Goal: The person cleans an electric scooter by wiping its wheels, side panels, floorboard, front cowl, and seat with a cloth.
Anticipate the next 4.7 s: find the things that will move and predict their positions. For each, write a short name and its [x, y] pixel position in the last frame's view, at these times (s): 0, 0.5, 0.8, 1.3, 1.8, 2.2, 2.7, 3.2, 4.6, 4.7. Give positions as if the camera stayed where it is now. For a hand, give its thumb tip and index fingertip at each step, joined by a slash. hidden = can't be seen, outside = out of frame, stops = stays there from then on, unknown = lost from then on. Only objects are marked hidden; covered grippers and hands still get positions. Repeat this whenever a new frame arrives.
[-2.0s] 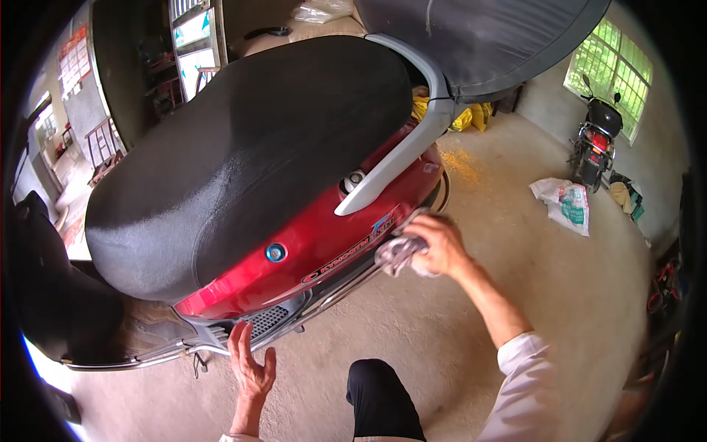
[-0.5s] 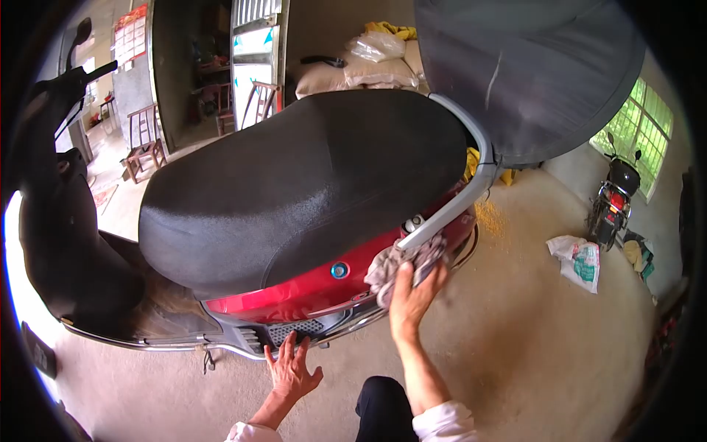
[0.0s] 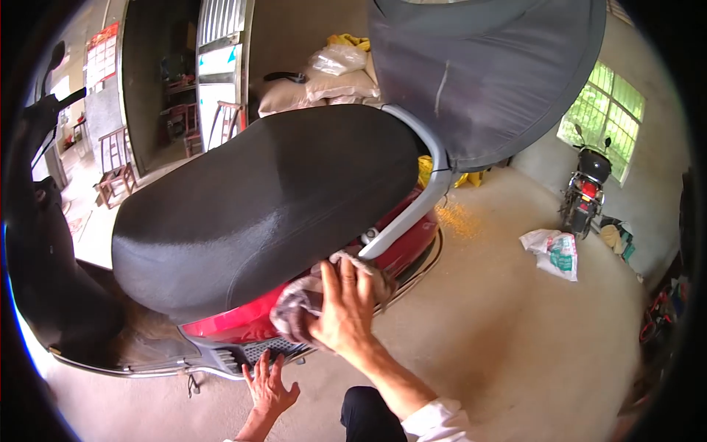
gray patterned cleaning cloth: [323, 298] [292, 314] [356, 299] [313, 322] [218, 361] [285, 360] [187, 360] [203, 361] [185, 345] [186, 341]
left hand: [296, 387]/[280, 357] [292, 385]/[276, 362] [293, 385]/[279, 357] [292, 385]/[276, 357] [241, 386]/[240, 385] [304, 393]/[308, 391] [220, 391]/[219, 386] [214, 378]/[215, 371] [206, 349]/[178, 346] [198, 345]/[179, 337]
right hand: [311, 308]/[330, 263] [271, 331]/[264, 305] [378, 280]/[385, 263] [318, 324]/[306, 309] [222, 363]/[217, 359] [295, 357]/[286, 354] [183, 353]/[181, 346] [218, 368]/[209, 355] [161, 346]/[149, 338] [155, 253]/[133, 233]

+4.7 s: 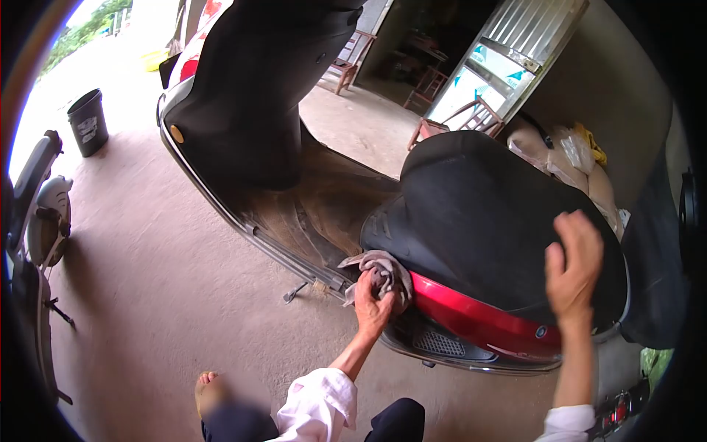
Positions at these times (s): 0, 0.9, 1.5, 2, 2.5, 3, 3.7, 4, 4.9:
gray patterned cleaning cloth: [381, 278] [385, 252] [390, 257] [379, 216] [436, 287] [405, 279] [437, 314] [394, 331] [414, 326]
left hand: [391, 292]/[375, 269] [391, 252]/[384, 237] [398, 259]/[388, 248] [385, 196]/[385, 192] [446, 279]/[432, 256] [429, 259]/[416, 249] [441, 300]/[440, 291] [374, 324]/[399, 307] [421, 342]/[421, 328]
right hand: [558, 249]/[563, 219] [553, 226]/[554, 207] [554, 225]/[554, 206] [557, 225]/[555, 208] [555, 226]/[556, 207] [552, 227]/[556, 208] [502, 354]/[512, 342] [418, 361]/[392, 341] [413, 352]/[423, 333]

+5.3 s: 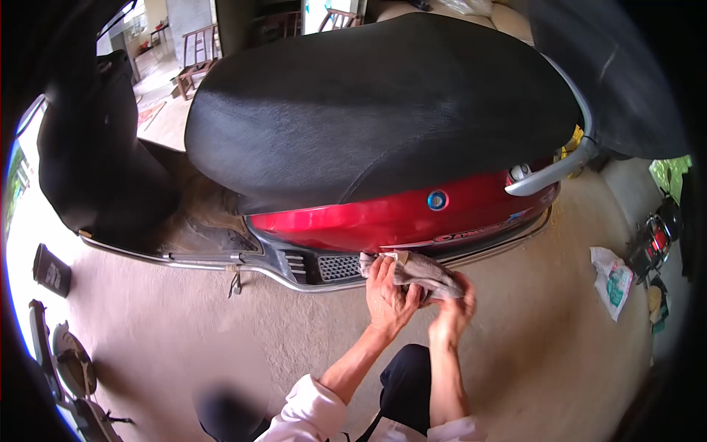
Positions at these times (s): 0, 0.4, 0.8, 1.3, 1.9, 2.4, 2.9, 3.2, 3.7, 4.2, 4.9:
gray patterned cleaning cloth: [415, 274] [366, 271] [366, 274] [534, 227] [490, 252] [355, 300] [266, 295] [232, 274] [276, 287] [278, 284] [294, 294]
left hand: [415, 281]/[402, 259] [371, 291]/[369, 265] [383, 299]/[374, 276] [541, 252]/[545, 233] [479, 295]/[482, 280] [322, 310]/[325, 307] [254, 297]/[265, 283] [227, 268]/[221, 273] [276, 279]/[265, 283] [285, 280]/[274, 281] [271, 284]/[268, 286]
right hand: [448, 283]/[455, 274] [382, 280]/[388, 262] [402, 276]/[400, 268] [563, 215]/[564, 206] [497, 255]/[502, 240] [354, 306]/[351, 291] [257, 295]/[245, 281] [299, 268]/[282, 256] [320, 42]/[324, 18] [313, 61]/[320, 47] [307, 63]/[317, 48]

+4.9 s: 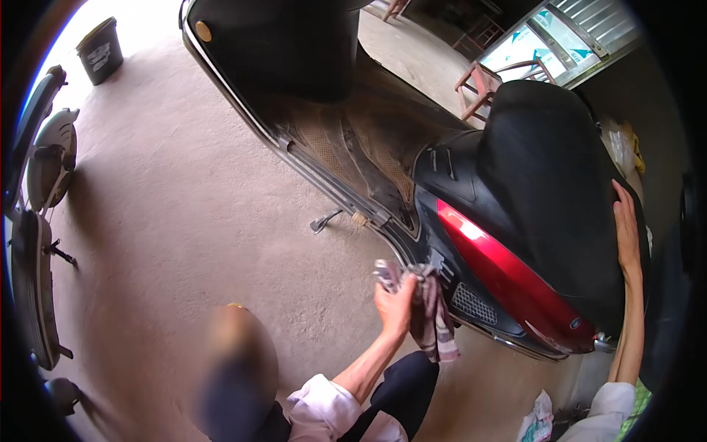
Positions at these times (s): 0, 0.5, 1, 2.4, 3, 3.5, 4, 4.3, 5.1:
gray patterned cleaning cloth: [422, 298] [400, 274] [383, 248] [373, 218] [277, 96] [266, 70] [244, 52] [271, 98] [277, 107]
left hand: [409, 275]/[392, 268] [404, 263]/[402, 257] [384, 236]/[381, 236] [413, 236]/[404, 216] [294, 89]/[282, 83] [301, 71]/[282, 59] [262, 53]/[242, 38] [302, 113]/[305, 102] [296, 110]/[303, 98]
right hand: [618, 200]/[616, 182] [617, 199]/[615, 180] [619, 200]/[615, 181] [617, 211]/[619, 190] [617, 213]/[617, 192] [617, 211]/[615, 192] [617, 213]/[619, 196] [621, 204]/[620, 187] [617, 214]/[617, 193]

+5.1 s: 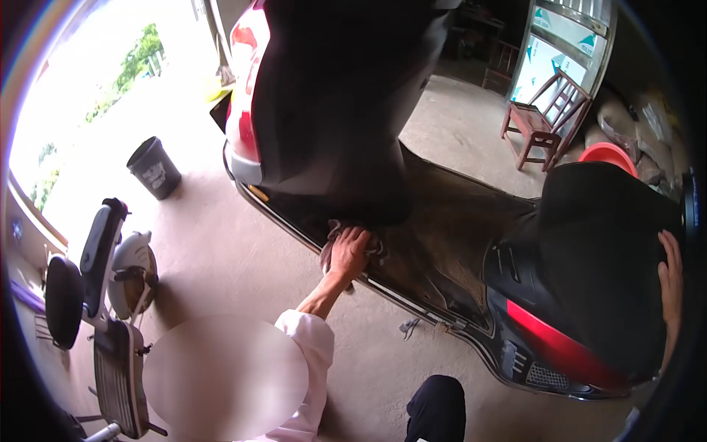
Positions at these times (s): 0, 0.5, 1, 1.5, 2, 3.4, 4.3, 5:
gray patterned cleaning cloth: [349, 248] [388, 219] [334, 226] [398, 198] [406, 190] [422, 144] [417, 171] [307, 227]
left hand: [367, 246]/[369, 235] [383, 196]/[394, 187] [327, 225]/[330, 218] [371, 184]/[377, 170] [407, 161]/[405, 158] [403, 149]/[401, 145] [416, 152]/[418, 146] [287, 222]/[291, 211]

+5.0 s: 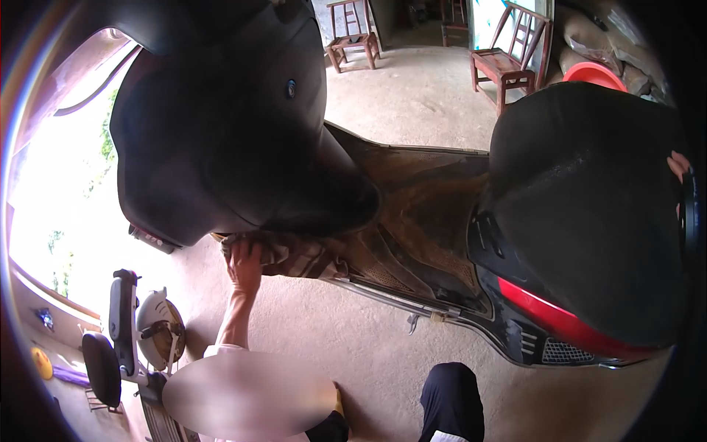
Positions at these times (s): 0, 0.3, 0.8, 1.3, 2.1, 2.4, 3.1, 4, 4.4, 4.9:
gray patterned cleaning cloth: [276, 252] [304, 242] [364, 163] [363, 216] [351, 238] [447, 279] [442, 300] [492, 324] [471, 286] [527, 337]
left hand: [257, 252]/[257, 242] [302, 238]/[307, 226] [358, 132]/[354, 129] [381, 222]/[380, 214] [371, 232]/[351, 232] [458, 297]/[449, 290] [455, 310]/[448, 295] [507, 329]/[496, 319] [484, 287]/[467, 283] [541, 348]/[536, 331]
right hand: [678, 203]/[669, 163] [677, 204]/[670, 162] [684, 203]/[676, 163] [683, 201]/[676, 163] [683, 199]/[676, 160] [683, 198]/[675, 159] [683, 197]/[673, 157] [677, 189]/[669, 154] [678, 184]/[670, 150] unknown

